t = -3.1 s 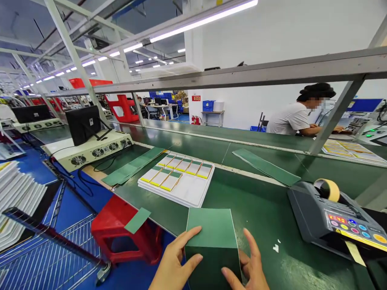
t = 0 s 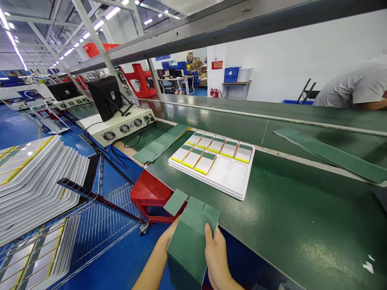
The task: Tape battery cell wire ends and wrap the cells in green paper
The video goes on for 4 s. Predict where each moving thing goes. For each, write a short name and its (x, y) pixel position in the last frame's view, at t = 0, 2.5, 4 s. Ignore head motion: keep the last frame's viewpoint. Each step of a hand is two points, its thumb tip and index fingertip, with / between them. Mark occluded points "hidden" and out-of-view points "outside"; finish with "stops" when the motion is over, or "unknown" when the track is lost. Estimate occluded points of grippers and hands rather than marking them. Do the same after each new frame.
green paper strip with white backing: (189, 250) (182, 265) (233, 275)
left hand: (192, 217)/(196, 217) (170, 256)/(170, 255) (226, 242)/(223, 260)
right hand: (208, 221)/(205, 216) (198, 258)/(191, 256) (284, 276)/(278, 280)

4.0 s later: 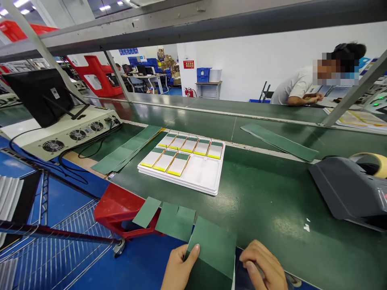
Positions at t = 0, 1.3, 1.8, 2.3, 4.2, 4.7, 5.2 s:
green paper strip with white backing: (209, 275) hidden outside outside outside outside outside
green paper piece: (213, 244) (214, 230) stops
green paper piece: hidden hidden outside (270, 273) (267, 262) stops

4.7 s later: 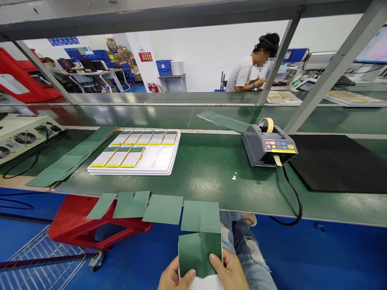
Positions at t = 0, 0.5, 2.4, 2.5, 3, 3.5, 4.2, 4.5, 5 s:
green paper strip with white backing: (203, 282) (243, 273) (147, 288) (168, 244) (328, 243) (328, 252) (283, 239) (278, 231) (279, 242)
green paper piece: (201, 254) (239, 240) (240, 217) stops
green paper piece: hidden hidden hidden outside outside (354, 289) (309, 261) (303, 253) (295, 233)
right hand: (210, 252)/(203, 256) (249, 241)/(252, 262) outside/(210, 237) outside/(223, 280) outside/(334, 285) outside/(333, 266) (310, 256)/(303, 271) (314, 242)/(300, 243) (302, 227)/(293, 228)

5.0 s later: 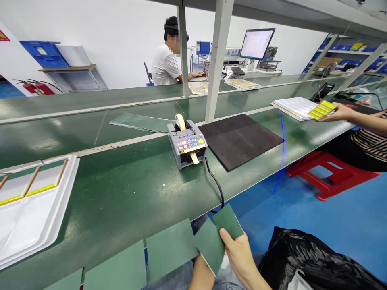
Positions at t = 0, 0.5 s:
green paper strip with white backing: (214, 245) (218, 253)
green paper piece: (218, 236) (212, 221)
right hand: (220, 228)/(218, 228) (212, 215)/(213, 213)

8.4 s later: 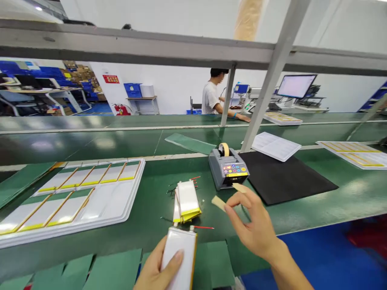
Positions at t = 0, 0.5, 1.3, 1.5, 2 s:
silver battery cell: (180, 259) outside outside outside outside
beige tape strip: (219, 203) (214, 263) (207, 256) (210, 259) (195, 248)
beige tape strip: (239, 188) (195, 221) (231, 275) (232, 276) (213, 254)
left hand: (180, 250)/(183, 239) outside/(215, 286) outside/(209, 277) outside/(209, 277) outside/(186, 260)
right hand: (230, 207)/(230, 186) (217, 270)/(196, 227) outside/(239, 278) outside/(239, 278) (214, 269)/(217, 240)

